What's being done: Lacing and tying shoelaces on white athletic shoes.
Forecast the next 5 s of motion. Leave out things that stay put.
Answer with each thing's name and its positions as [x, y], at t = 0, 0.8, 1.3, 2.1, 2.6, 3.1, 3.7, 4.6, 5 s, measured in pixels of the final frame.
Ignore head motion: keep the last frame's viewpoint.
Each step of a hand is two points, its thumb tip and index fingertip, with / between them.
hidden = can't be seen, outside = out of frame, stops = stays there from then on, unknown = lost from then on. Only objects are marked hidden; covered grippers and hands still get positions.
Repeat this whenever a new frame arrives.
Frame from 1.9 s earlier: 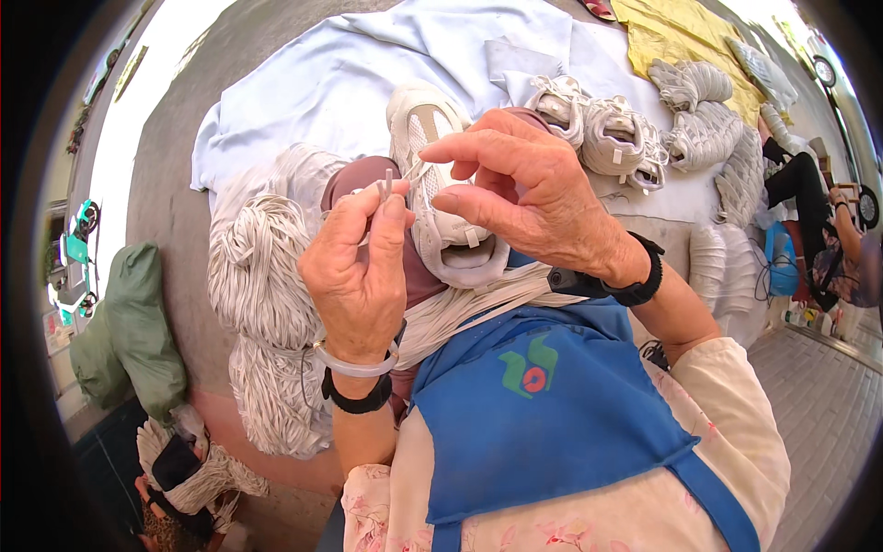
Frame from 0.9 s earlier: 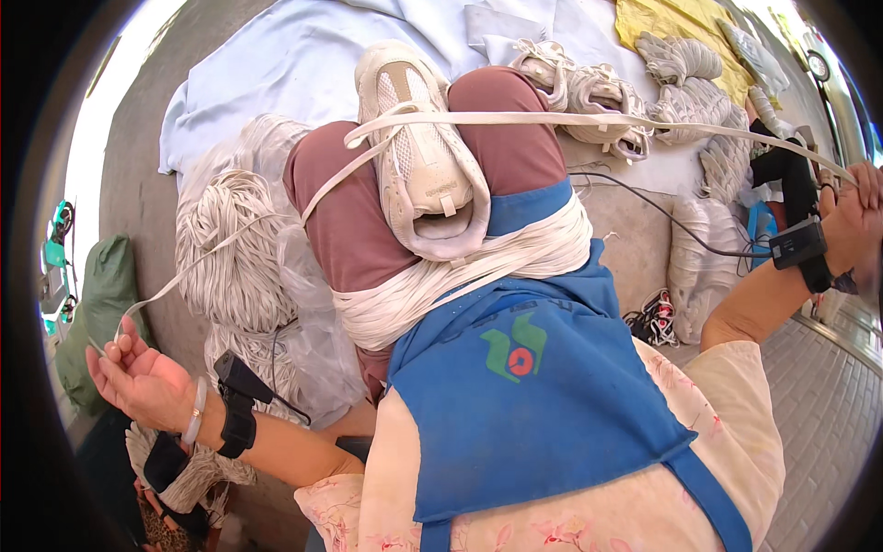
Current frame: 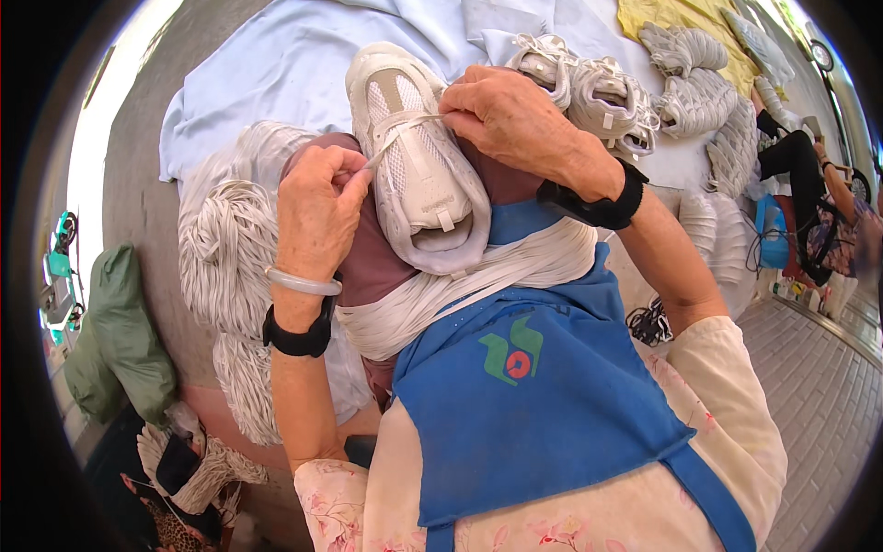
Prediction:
white athletic shoe: [418, 160] [418, 160] [418, 160] [418, 160] [420, 160] [434, 153] stops
left hand: [363, 173]/[357, 167] [349, 168]/[355, 160] [356, 130]/[359, 133] [374, 123]/[371, 133] [393, 141]/[368, 116] [423, 134]/[380, 126] [424, 133]/[390, 131] [425, 155]/[410, 153] [428, 145]/[416, 142]
right hand: [449, 118]/[445, 109] [468, 108]/[460, 108] [444, 108]/[440, 104] [427, 110]/[437, 108] [449, 147]/[449, 109] [463, 135]/[449, 124] [456, 140]/[448, 128] [462, 148]/[444, 137] [454, 148]/[445, 136]

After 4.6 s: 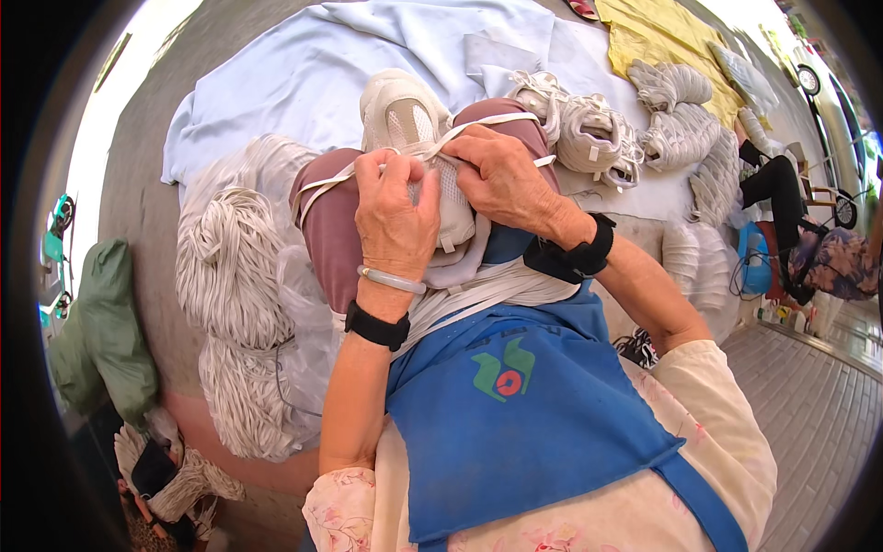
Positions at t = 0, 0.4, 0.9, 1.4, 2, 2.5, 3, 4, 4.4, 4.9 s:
white athletic shoe: [436, 174] [440, 173] [424, 174] [412, 171] [414, 186] [409, 194] [400, 199] [420, 183] [424, 175] [420, 166]
flat white shoelace: [425, 150] [426, 147] [404, 164] [422, 151] [396, 159] [398, 156] [398, 156] [370, 166] [511, 167] [534, 246]
left hand: [429, 175]/[416, 172] [432, 166]/[422, 163] [416, 181]/[403, 172] [405, 187]/[375, 156] [387, 183]/[388, 151] [386, 176]/[390, 150] [388, 176]/[392, 168] [430, 217]/[398, 155] [425, 226]/[400, 169] [446, 157]/[474, 162]
right hand: [462, 171]/[447, 160] [455, 171]/[448, 160] [444, 178]/[432, 162] [423, 266]/[426, 267] [411, 169]/[415, 161] [409, 165]/[419, 156] [407, 172]/[418, 163] [411, 121]/[430, 147] [873, 202]/[834, 211] [852, 293]/[840, 299]

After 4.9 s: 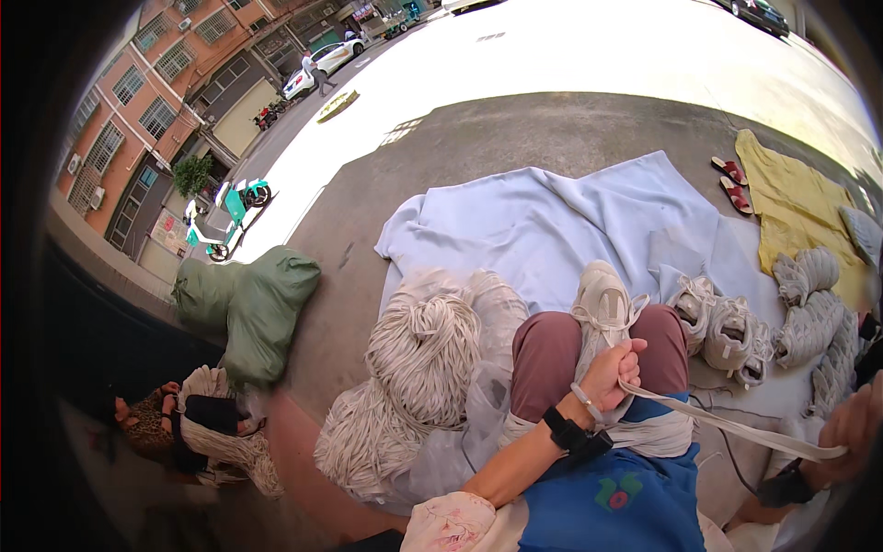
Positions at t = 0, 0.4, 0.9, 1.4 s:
flat white shoelace: [662, 400] [638, 395] [643, 395] [612, 389]
left hand: [627, 338]/[642, 345] [650, 455]/[639, 480] [619, 487]/[615, 498] [607, 379]/[609, 403]

